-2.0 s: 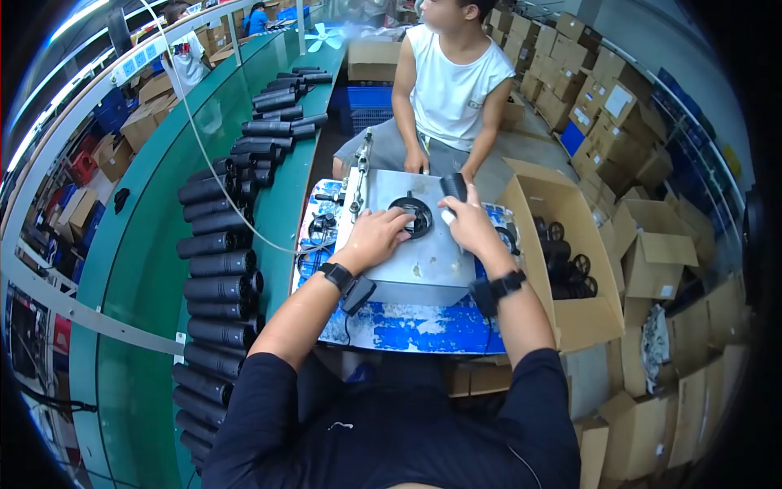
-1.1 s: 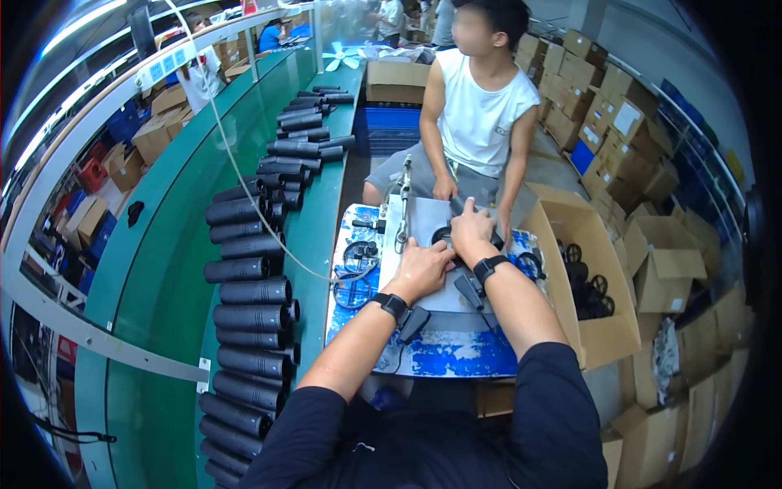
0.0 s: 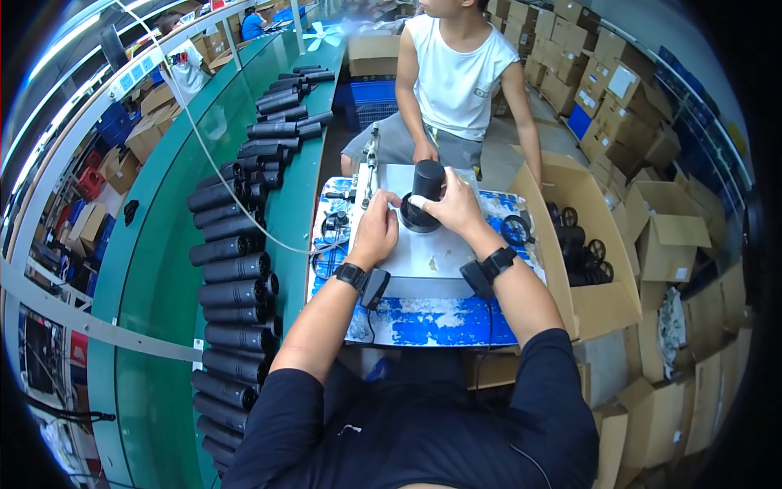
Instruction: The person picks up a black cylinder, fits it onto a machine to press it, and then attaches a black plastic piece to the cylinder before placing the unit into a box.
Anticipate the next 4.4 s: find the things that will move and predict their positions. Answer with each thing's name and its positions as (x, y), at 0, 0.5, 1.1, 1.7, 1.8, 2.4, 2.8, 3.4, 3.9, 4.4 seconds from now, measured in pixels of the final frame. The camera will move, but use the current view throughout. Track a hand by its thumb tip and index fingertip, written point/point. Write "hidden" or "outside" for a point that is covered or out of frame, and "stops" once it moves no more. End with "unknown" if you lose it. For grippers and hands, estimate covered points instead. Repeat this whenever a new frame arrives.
black cylinder: (426, 189) (423, 195) (417, 191) (418, 192) (418, 192) (451, 299) (486, 332) (509, 421) (543, 426) (545, 403)
black plastic ring: (419, 216) (419, 216) (419, 216) (419, 216) (419, 216) (447, 248) (500, 276) (518, 415) (543, 412) hidden
left hand: (390, 212)/(396, 203) (389, 211)/(396, 201) (324, 184)/(324, 184) (330, 190)/(327, 189) (321, 191)/(315, 185) (355, 312)/(357, 304) (349, 312)/(352, 306) (334, 300)/(338, 294) (325, 295)/(328, 290) (318, 295)/(321, 289)
right hand: (416, 203)/(438, 177) (415, 206)/(438, 180) (408, 208)/(423, 180) (417, 210)/(428, 187) (414, 211)/(425, 188) (450, 313)/(466, 298) (487, 338)/(503, 333) (493, 421)/(501, 429) (543, 435)/(552, 440) (470, 413)/(470, 415)

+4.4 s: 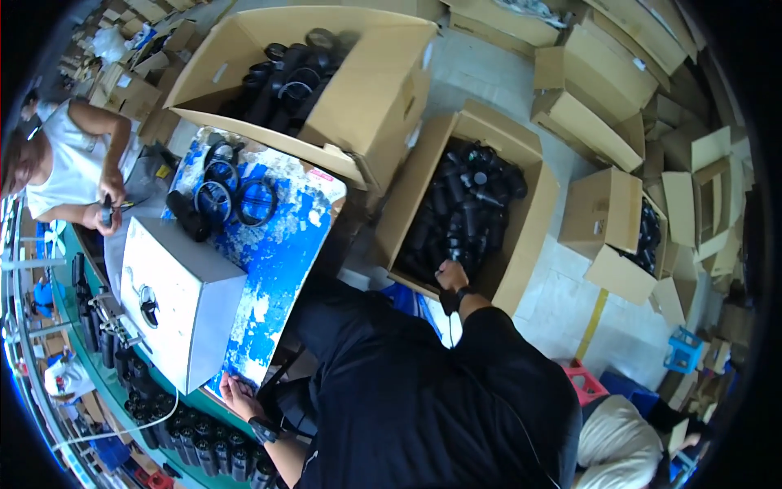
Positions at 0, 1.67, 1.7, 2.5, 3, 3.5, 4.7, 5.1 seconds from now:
black cylinder: hidden outside outside (230, 404) (237, 364) (237, 362) (244, 354) (251, 348)
left hand: (228, 378)/(225, 372) outside outside (239, 409)/(199, 403) (246, 391)/(223, 373) (253, 388)/(238, 370) (261, 380)/(246, 363) (264, 379)/(250, 360)
right hand: (439, 273)/(442, 271) (280, 329)/(276, 327) (280, 326)/(276, 324) (269, 416)/(235, 395) (266, 381)/(242, 360) (253, 373)/(239, 351) (247, 359)/(239, 341) (255, 348)/(246, 329)

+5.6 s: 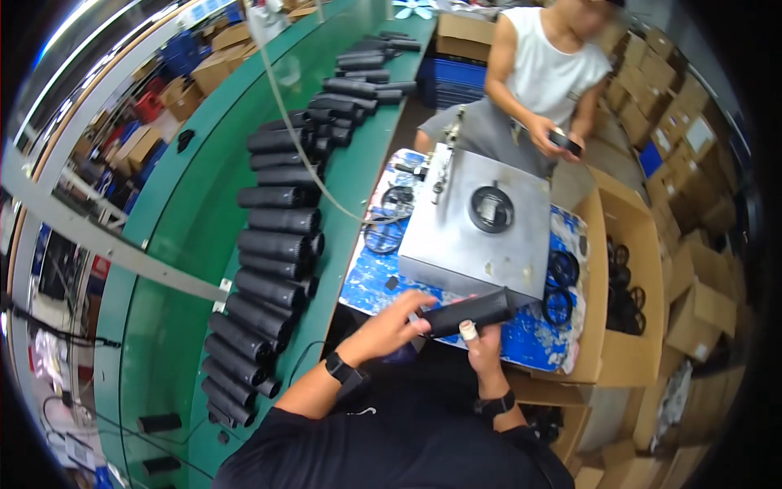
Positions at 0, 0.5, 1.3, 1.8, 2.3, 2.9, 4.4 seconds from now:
black cylinder: (468, 314) (549, 233) (518, 178) (518, 179) (533, 173) (501, 190) (502, 191)
left hand: (431, 330)/(435, 305) (481, 227)/(487, 218) (482, 226)/(487, 221) (482, 228)/(486, 224) (475, 217)/(478, 214) (471, 210)/(473, 208) (471, 206)/(472, 206)
right hand: (462, 322)/(471, 298) (548, 220)/(558, 201) (510, 205)/(514, 192) (508, 211)/(511, 190) (533, 158)/(530, 150) (489, 200)/(517, 178) (491, 210)/(504, 178)

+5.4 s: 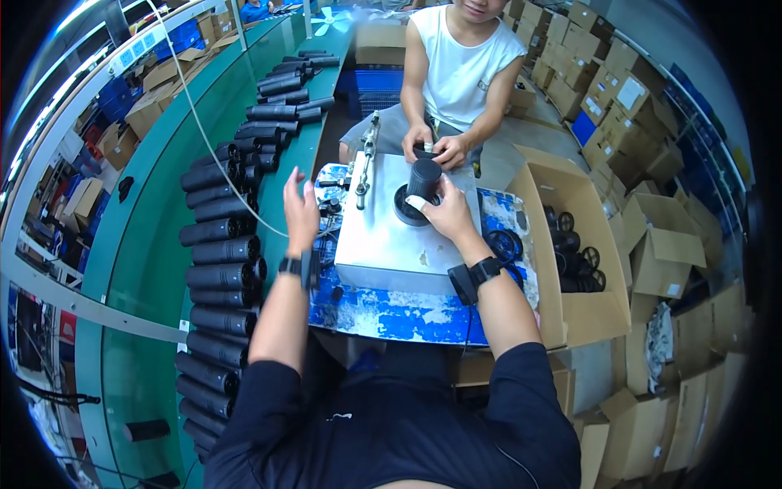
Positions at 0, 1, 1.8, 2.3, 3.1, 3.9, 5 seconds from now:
black cylinder: (422, 185) (528, 366) (483, 441) hidden hidden hidden hidden
black plastic ring: (414, 208) (513, 354) (486, 432) hidden hidden hidden hidden
black cylinder: hidden hidden hidden hidden (129, 402) (136, 411) (457, 256)
left hand: (307, 183)/(297, 169) (330, 299)/(332, 294) (325, 289)/(329, 285) (323, 288)/(326, 284) (169, 376)/(159, 366) (165, 398)/(117, 390) (393, 279)/(393, 264)
right hand: (417, 200)/(428, 177) (504, 368)/(533, 358) (490, 433)/(499, 443) (449, 430)/(448, 432) (426, 356)/(424, 348) (379, 361)/(370, 345) (461, 261)/(469, 236)

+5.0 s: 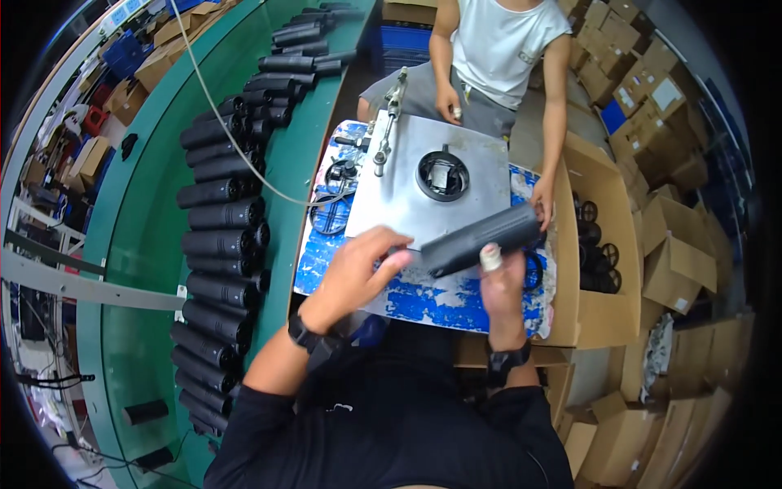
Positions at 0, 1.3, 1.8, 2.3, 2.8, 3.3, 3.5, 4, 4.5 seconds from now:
black cylinder: (480, 240) (464, 135) (480, 111) (467, 145) (449, 154) (448, 158) (451, 158) stops
left hand: (409, 260)/(409, 242) (436, 198)/(438, 193) (430, 198)/(429, 194) (423, 181)/(422, 179) (424, 178)/(419, 177) (422, 176)/(418, 174) (405, 169)/(406, 167) (349, 137)/(346, 133) (336, 170)/(333, 149)
right hand: (485, 247)/(496, 219) (458, 168)/(461, 158) (472, 124)/(485, 96) (471, 133)/(471, 125) (435, 167)/(460, 145) (439, 175)/(452, 146) (435, 163)/(458, 139) (441, 173)/(459, 149) (445, 169)/(461, 148)

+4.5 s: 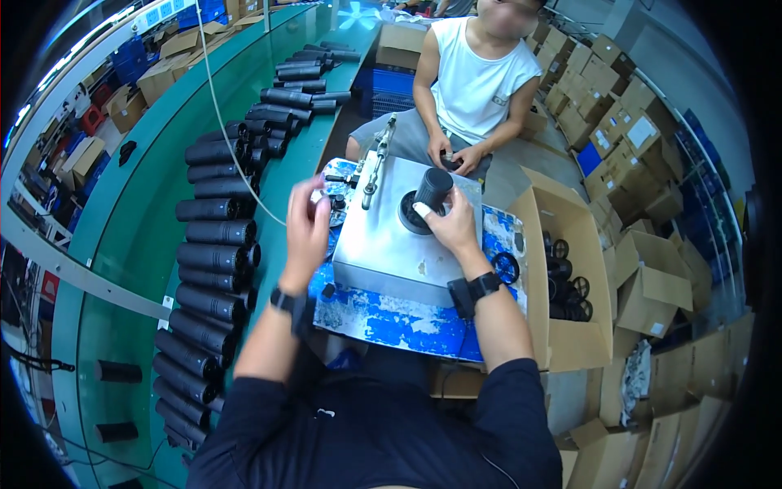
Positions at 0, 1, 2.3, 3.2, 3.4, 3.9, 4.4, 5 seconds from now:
black cylinder: (430, 196) (496, 394) (468, 441) hidden hidden hidden hidden hidden
black plastic ring: (419, 214) (483, 385) (462, 430) hidden hidden hidden hidden hidden
black cylinder: hidden hidden hidden (120, 330) (120, 330) (115, 336) (330, 329) (440, 304)
left hand: (326, 202)/(325, 183) (308, 296)/(313, 289) (299, 286)/(304, 280) (253, 350)/(253, 339) (137, 363)/(130, 351) (112, 330)/(90, 327) (337, 365)/(303, 302) (392, 270)/(399, 252)
right hand: (421, 206)/(437, 188) (484, 392)/(508, 383) (462, 441)/(476, 444) (442, 394)/(440, 394) (435, 370)/(434, 366) (429, 367)/(433, 360) (339, 361)/(335, 328) (434, 309)/(431, 289)

